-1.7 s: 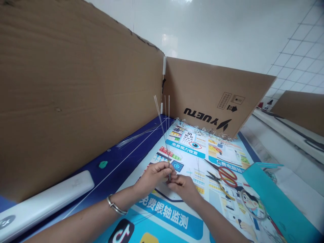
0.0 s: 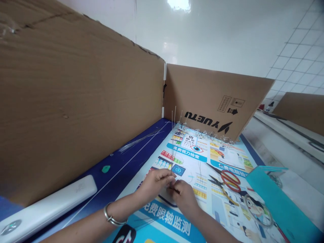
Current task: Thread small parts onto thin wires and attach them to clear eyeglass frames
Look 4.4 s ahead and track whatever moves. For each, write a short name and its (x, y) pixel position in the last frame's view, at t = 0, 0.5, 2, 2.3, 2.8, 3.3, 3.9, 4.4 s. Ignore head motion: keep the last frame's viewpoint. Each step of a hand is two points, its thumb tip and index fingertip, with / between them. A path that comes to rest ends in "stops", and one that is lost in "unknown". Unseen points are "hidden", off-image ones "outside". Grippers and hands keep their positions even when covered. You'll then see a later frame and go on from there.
bundle of thin metal wires: (174, 154) (164, 157) (174, 159) (173, 159) (170, 156) (170, 156) (172, 158) (176, 159)
left hand: (173, 177)/(174, 184) (168, 179)/(170, 185) (172, 179)/(171, 186) (170, 178)/(171, 185) (168, 186)/(169, 188) (165, 188)/(165, 190) (166, 189)/(164, 190) (168, 184)/(168, 189)
right hand: (171, 191)/(169, 195) (175, 188)/(169, 185) (172, 178)/(169, 175) (170, 175)/(168, 176) (168, 176)/(166, 179) (168, 177)/(165, 180) (167, 179)/(166, 183) (171, 178)/(169, 182)

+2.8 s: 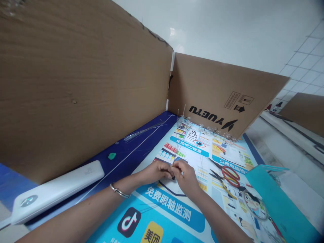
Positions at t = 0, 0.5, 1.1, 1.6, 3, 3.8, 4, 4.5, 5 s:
bundle of thin metal wires: (177, 148) (176, 149) (178, 151) (183, 151) (186, 158) (184, 158) (183, 158) (183, 155) (185, 155)
red-handled scissors: (227, 173) (227, 173) (227, 173) (227, 173) hidden (223, 169) (224, 169) (218, 185) (195, 189)
left hand: (173, 177)/(174, 178) (170, 178)/(170, 180) (172, 179)/(169, 180) (174, 175)/(173, 180) (175, 168)/(174, 172) (171, 165)/(174, 168) (171, 163)/(173, 168) (173, 161)/(173, 167) (173, 163)/(177, 163)

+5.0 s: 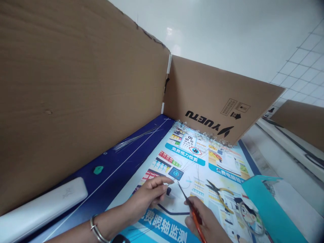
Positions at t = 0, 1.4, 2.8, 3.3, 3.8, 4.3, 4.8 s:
bundle of thin metal wires: (181, 173) (181, 180) (179, 181) (179, 180) (173, 182) (168, 182) (167, 184)
red-handled scissors: (191, 208) (185, 198) (179, 200) (175, 199) (172, 193) (168, 187) (169, 186)
left hand: (167, 185)/(172, 182) (170, 191)/(170, 194) (169, 189)/(166, 194) (167, 192)/(165, 194) (166, 189)/(163, 193) (161, 193)/(162, 192) (161, 192)/(162, 191)
right hand: (187, 218)/(187, 207) (179, 213)/(180, 207) (173, 211)/(179, 209) (172, 208)/(175, 208) (171, 209)/(170, 207) stops

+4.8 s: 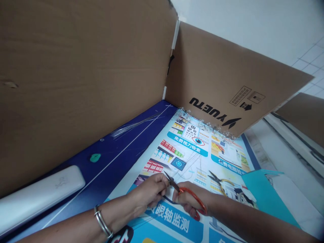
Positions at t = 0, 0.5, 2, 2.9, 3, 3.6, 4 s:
bundle of thin metal wires: (173, 178) (171, 179) (169, 170) (169, 169) (169, 168) (191, 157) (214, 148)
red-handled scissors: (182, 191) (184, 192) (242, 196) stops
left hand: (167, 186)/(167, 185) (168, 185)/(166, 186) (171, 169)/(165, 176) (169, 167)/(165, 175) (169, 166)/(164, 175) (168, 165)/(165, 173) (168, 164)/(166, 172)
right hand: (178, 203)/(176, 200) (178, 203)/(176, 202) (213, 170)/(206, 162) (194, 156)/(196, 159) (195, 158)/(196, 159) (211, 153)/(208, 157) (240, 145)/(235, 151)

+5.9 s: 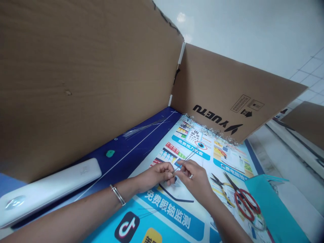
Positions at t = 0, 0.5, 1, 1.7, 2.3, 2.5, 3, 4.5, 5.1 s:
left hand: (174, 174)/(172, 176) (173, 178)/(171, 180) (172, 179)/(172, 181) (171, 179)/(172, 181) (171, 181)/(173, 181) (171, 180)/(171, 181) (171, 180)/(173, 181) (173, 177)/(172, 179) (176, 171)/(174, 177)
right hand: (178, 171)/(177, 164) (170, 175)/(168, 176) (169, 177)/(167, 178) (168, 175)/(166, 177) (175, 169)/(176, 184) (174, 172)/(170, 183) (174, 170)/(169, 179) (239, 198)/(235, 190) (249, 204)/(241, 192)

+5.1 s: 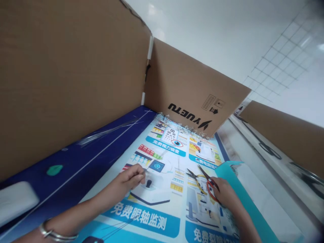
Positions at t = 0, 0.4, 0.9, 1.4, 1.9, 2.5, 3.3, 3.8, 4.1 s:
bundle of thin metal wires: (158, 165) (159, 163) (159, 166) (160, 170) (159, 173) (158, 174) (154, 173) (144, 176) (141, 179)
red-handled scissors: (211, 184) (209, 179) (188, 194) (162, 202) (151, 202) (149, 201) (151, 195) (149, 189) (150, 190)
left hand: (144, 174)/(143, 181) (141, 176)/(142, 180) (142, 178)/(142, 183) (142, 182)/(141, 188) (144, 184)/(141, 190) (143, 186)/(139, 192) (142, 186)/(140, 191) (140, 185)/(140, 187) (141, 183)/(140, 186)
right hand: (216, 187)/(210, 179) (214, 183)/(211, 172) (184, 198)/(182, 195) (157, 207)/(161, 200) (143, 206)/(148, 201) (142, 206)/(146, 202) (143, 203)/(145, 200) (143, 199)/(145, 196) (142, 196)/(146, 198)

